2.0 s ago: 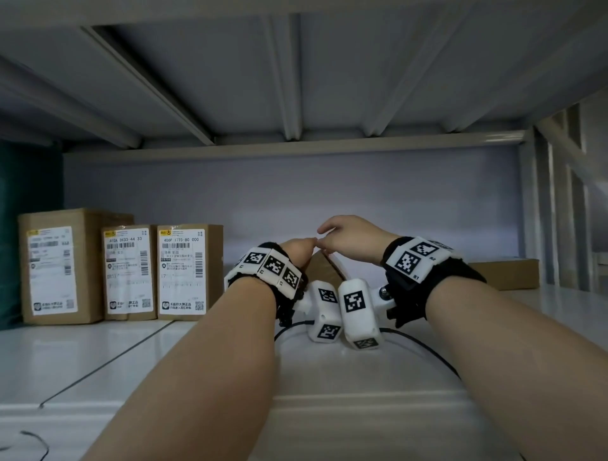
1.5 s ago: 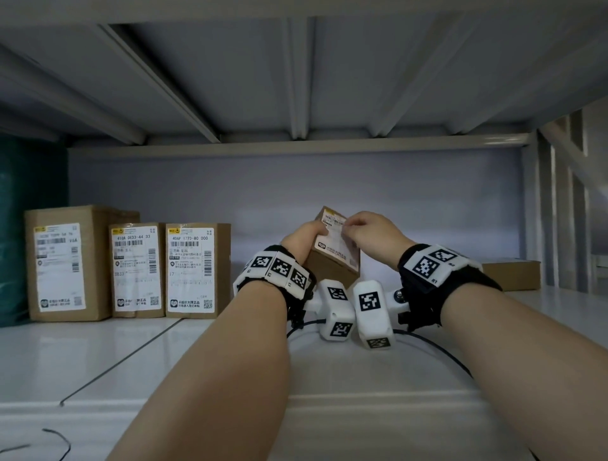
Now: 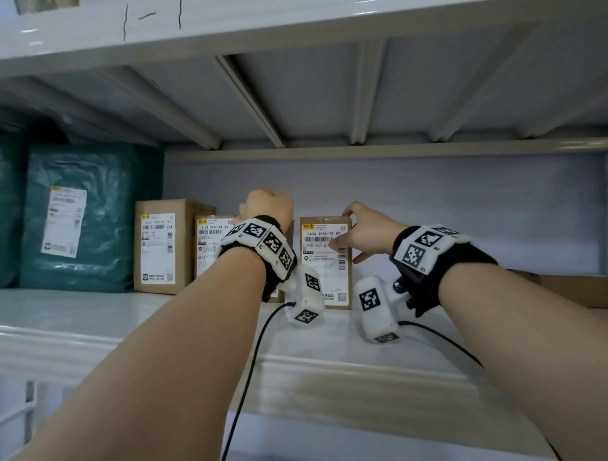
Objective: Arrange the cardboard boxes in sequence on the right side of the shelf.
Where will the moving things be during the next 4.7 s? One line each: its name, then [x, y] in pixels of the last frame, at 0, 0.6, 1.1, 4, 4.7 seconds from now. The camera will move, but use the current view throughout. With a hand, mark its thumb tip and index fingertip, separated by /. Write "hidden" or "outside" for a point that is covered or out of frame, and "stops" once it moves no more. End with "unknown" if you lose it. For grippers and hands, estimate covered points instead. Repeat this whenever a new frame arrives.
small cardboard box with white label: [326, 262] [307, 261] stops
small cardboard box with white label: [565, 290] [565, 290] [565, 290] [581, 289] [591, 292]
left hand: [284, 198]/[290, 204] [266, 207]/[279, 212] [287, 190]/[297, 193] unknown
right hand: [333, 245]/[340, 222] [307, 245]/[321, 223] [321, 229]/[349, 204] [576, 266]/[584, 285] [578, 274]/outside

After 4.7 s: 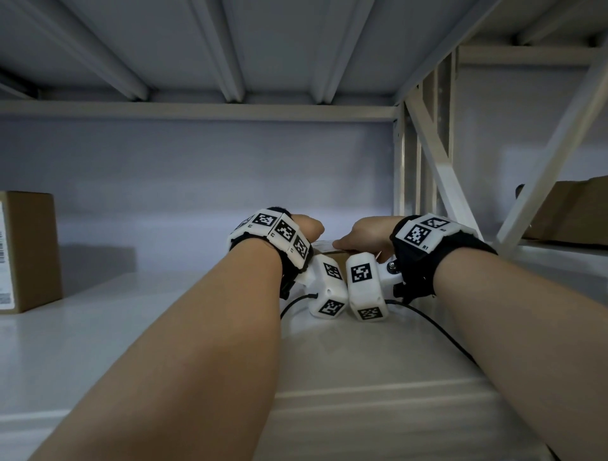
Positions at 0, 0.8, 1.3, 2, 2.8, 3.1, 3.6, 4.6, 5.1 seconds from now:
small cardboard box with white label: [337, 260] [327, 232] [302, 229] [117, 198] [56, 250] [39, 250] [59, 247] [71, 248] [67, 259]
right hand: [332, 243]/[352, 259] [330, 237]/[346, 180] [299, 211]/[317, 177] [117, 174]/[147, 156] [50, 227]/[101, 192] [39, 227]/[83, 199] [54, 226]/[111, 187] [66, 207]/[73, 192] [41, 213]/[77, 179]

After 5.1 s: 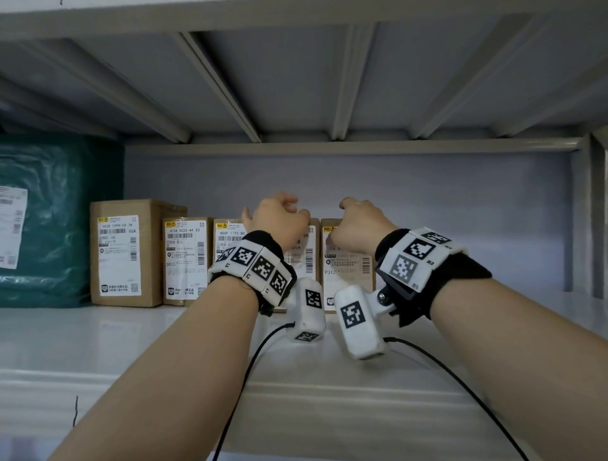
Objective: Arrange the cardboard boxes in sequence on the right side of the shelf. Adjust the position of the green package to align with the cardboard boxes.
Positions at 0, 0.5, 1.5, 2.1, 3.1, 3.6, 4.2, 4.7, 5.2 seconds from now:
green plastic-wrapped package: [52, 221] [52, 221] [52, 221] [52, 221] [52, 221] [52, 221] [77, 224] [83, 224] [83, 225]
left hand: [306, 207]/[302, 199] [226, 176]/[225, 182] [203, 214]/[206, 219] [200, 226]/[207, 223] [187, 187]/[189, 196] [75, 162]/[96, 166] outside/[3, 136] outside outside
right hand: [332, 236]/[341, 209] [286, 204]/[298, 196] [224, 238]/[237, 223] [220, 244]/[237, 214] [202, 211]/[225, 187] [100, 203]/[134, 172] [39, 180]/[75, 133] [35, 173]/[73, 135] [23, 174]/[70, 138]

